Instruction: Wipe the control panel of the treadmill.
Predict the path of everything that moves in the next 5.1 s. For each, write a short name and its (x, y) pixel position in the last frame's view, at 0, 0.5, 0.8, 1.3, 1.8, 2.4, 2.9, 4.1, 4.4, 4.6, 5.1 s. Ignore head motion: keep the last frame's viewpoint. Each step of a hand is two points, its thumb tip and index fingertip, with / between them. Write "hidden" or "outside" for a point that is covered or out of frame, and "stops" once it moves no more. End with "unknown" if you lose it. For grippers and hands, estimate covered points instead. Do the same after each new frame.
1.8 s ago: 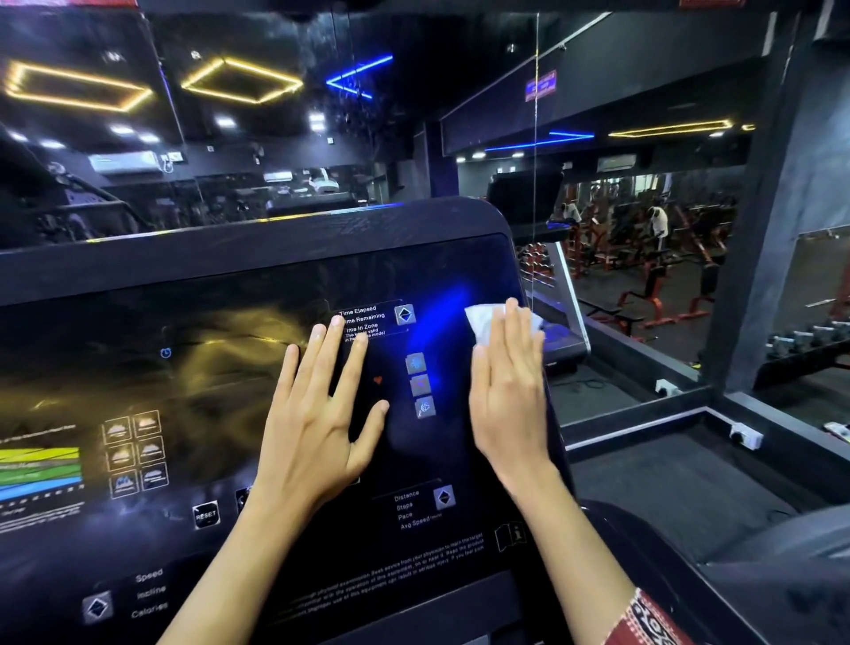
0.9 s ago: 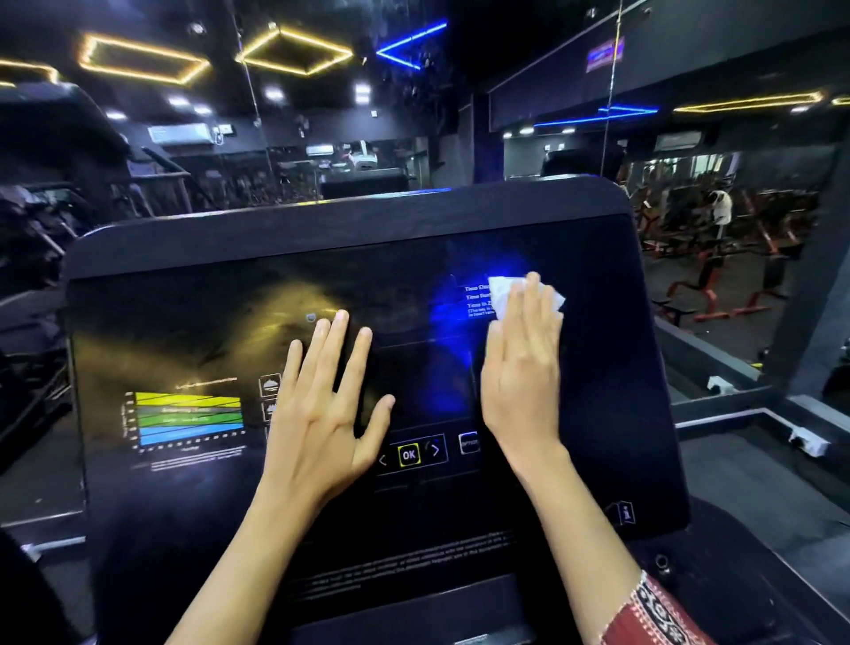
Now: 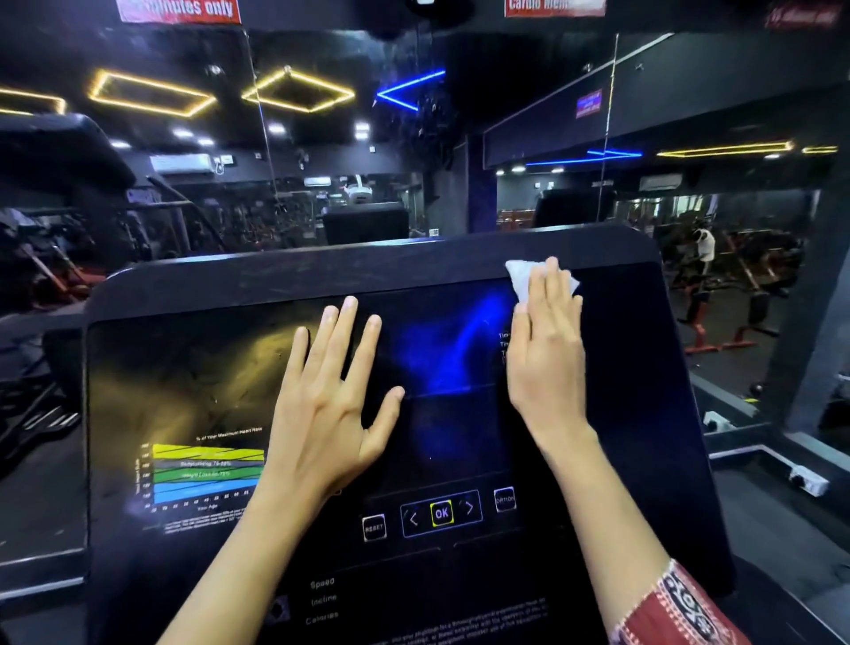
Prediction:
white folded cleaning wipe: (538, 282) (453, 252) (582, 240) (653, 313) (661, 398) (620, 475) (677, 511) (678, 597) (554, 629) (576, 601) (457, 607)
left hand: (392, 377)/(365, 314) (416, 334)/(386, 274) (465, 331)/(435, 271) (541, 358)/(516, 299) (567, 434)/(544, 369) (526, 502)/(507, 430) (529, 557)/(509, 483) (548, 643)/(535, 559) outside/(486, 583) outside/(438, 599) outside/(360, 586)
right hand: (517, 305)/(529, 268) (443, 273)/(443, 244) (565, 267)/(562, 227) (643, 342)/(663, 302) (665, 445)/(672, 394) (634, 495)/(636, 441) (666, 540)/(675, 487) (689, 633)/(660, 568) (604, 639)/(536, 608) (610, 626)/(556, 596) (478, 627)/(449, 584)

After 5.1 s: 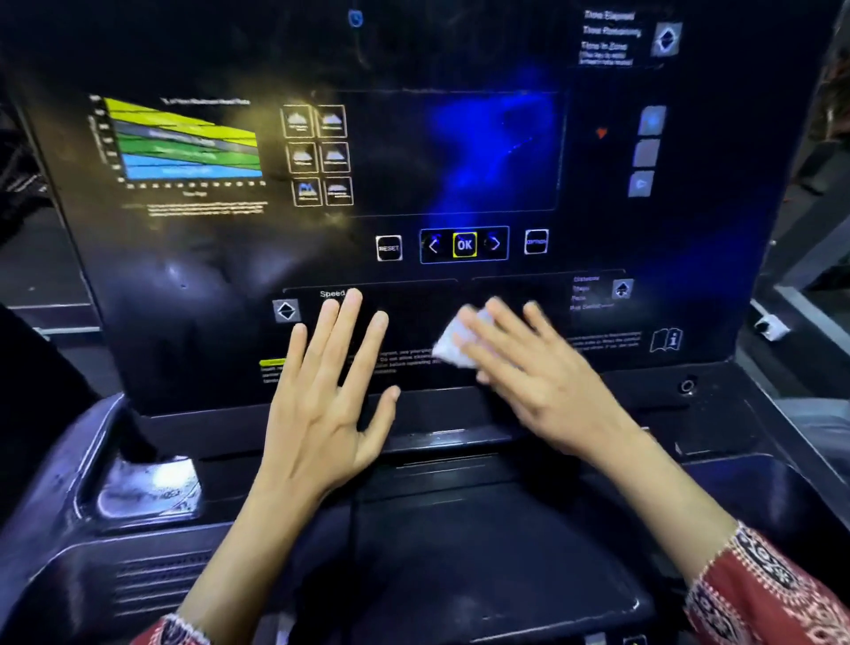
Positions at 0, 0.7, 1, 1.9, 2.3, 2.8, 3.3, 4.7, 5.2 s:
white folded cleaning wipe: (465, 338) (534, 209) (455, 236) (524, 100) (495, 70) outside outside outside outside
left hand: (389, 374)/(372, 306) (383, 307)/(355, 232) (401, 284)/(371, 203) (438, 159)/(409, 62) (440, 77)/outside outside outside outside (51, 32)/outside
right hand: (482, 355)/(461, 318) (532, 241)/(548, 183) (476, 252)/(467, 197) (548, 110)/(566, 45) (519, 92)/(515, 12) outside outside outside outside

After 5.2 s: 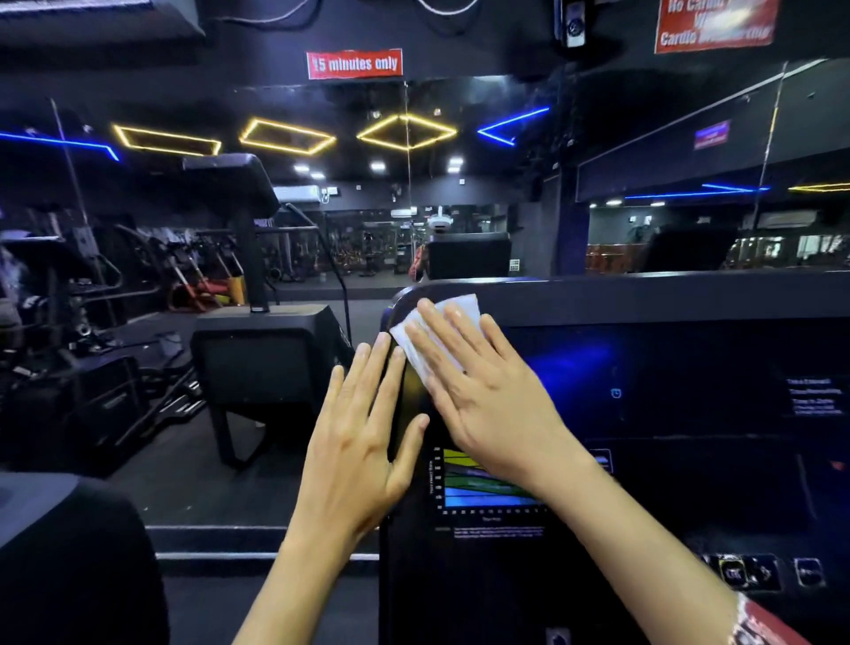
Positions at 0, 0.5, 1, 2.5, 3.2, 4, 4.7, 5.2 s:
white folded cleaning wipe: (436, 331) (462, 360) (620, 382) (637, 508) (803, 316) (713, 493) (534, 450) (445, 421)
left hand: (419, 411)/(394, 347) (410, 448)/(388, 384) (436, 493)/(412, 421) (583, 506)/(545, 433) (651, 430)/(609, 362) (566, 567)/(534, 487) (463, 571)/(426, 493) (435, 521)/(394, 450)
right hand: (438, 372)/(425, 318) (483, 387)/(478, 333) (604, 419)/(618, 362) (684, 543)/(659, 468) (786, 354)/(795, 303) (723, 540)/(709, 467) (532, 513)/(513, 449) (461, 460)/(436, 407)

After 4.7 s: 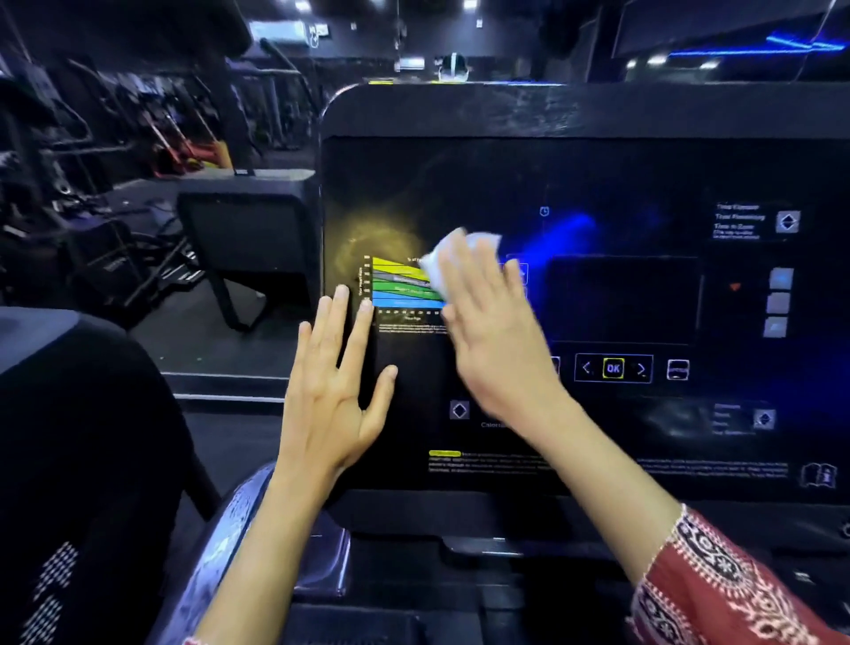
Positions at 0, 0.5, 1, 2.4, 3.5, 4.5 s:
white folded cleaning wipe: (460, 265) (377, 235) (352, 298) (446, 456) (355, 500) (533, 423)
left hand: (386, 359)/(358, 297) (364, 319)/(328, 258) (353, 375)/(323, 317) (394, 467)/(367, 410) (324, 517)/(313, 461) (440, 466)/(431, 409)
right hand: (451, 317)/(441, 264) (390, 269)/(371, 221) (372, 326)/(342, 284) (482, 462)/(451, 422) (376, 521)/(341, 492) (560, 456)/(527, 409)

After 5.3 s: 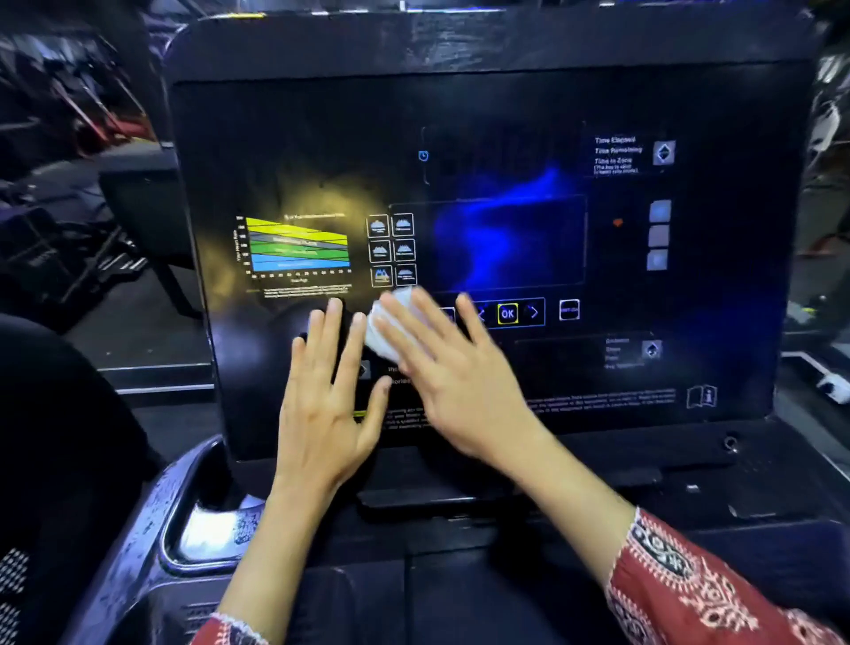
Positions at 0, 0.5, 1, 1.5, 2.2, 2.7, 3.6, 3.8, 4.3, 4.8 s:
white folded cleaning wipe: (394, 322) (351, 213) (449, 126) (477, 281) (595, 270) (510, 192) (665, 135) (746, 90) (706, 253) (647, 372)
left hand: (378, 370)/(350, 312) (334, 311)/(290, 253) (349, 265)/(310, 203) (425, 296)/(398, 233) (479, 295)/(459, 235) (479, 264)/(462, 202) (608, 215)/(592, 152) (616, 220)/(602, 157) (611, 293)/(599, 231) (583, 369)/(571, 309)
right hand: (410, 354)/(385, 306) (380, 245)/(366, 184) (455, 180)/(459, 103) (498, 316)/(487, 259) (579, 301)/(610, 245) (502, 225)/(508, 170) (649, 174)/(665, 115) (746, 136)/(771, 71) (676, 300)/(696, 246) (656, 406)/(653, 353)

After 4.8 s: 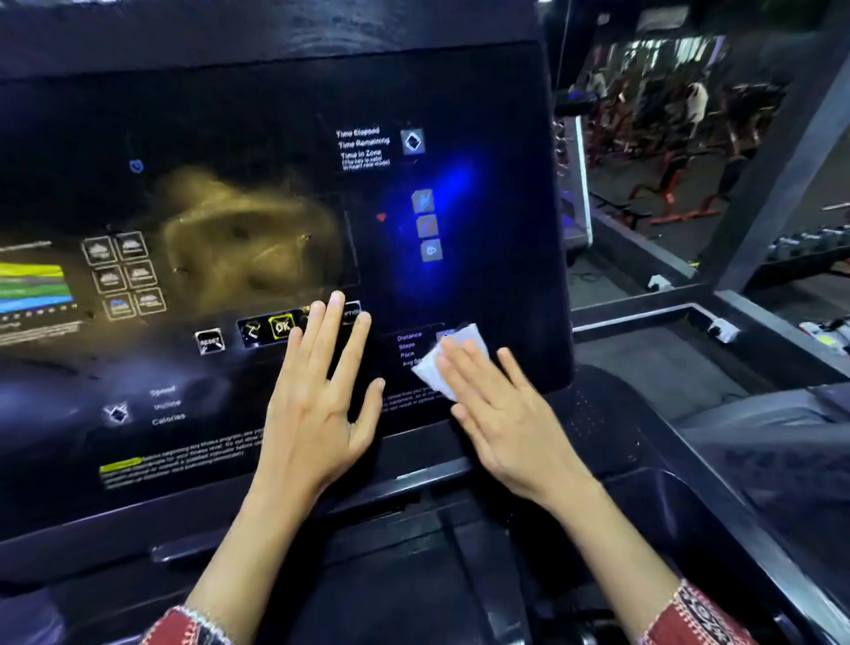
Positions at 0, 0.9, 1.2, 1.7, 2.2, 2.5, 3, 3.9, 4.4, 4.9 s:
white folded cleaning wipe: (450, 360) (325, 332) (293, 281) (282, 243) (176, 264) (132, 351) outside (236, 318) (388, 273) (364, 299)
left hand: (375, 370)/(357, 309) (226, 404)/(191, 344) (195, 393)/(154, 332) (130, 412)/(77, 353) (46, 441)/outside (24, 447)/outside outside (94, 371)/(41, 309) (207, 361)/(167, 297) (250, 350)/(215, 288)
right hand: (463, 393)/(452, 341) (335, 366)/(327, 313) (301, 321)/(286, 265) (265, 284)/(270, 225) (166, 307)/(168, 247) (142, 395)/(111, 342) (12, 361)/outside (255, 340)/(242, 283) (368, 312)/(385, 258) (342, 348)/(342, 291)

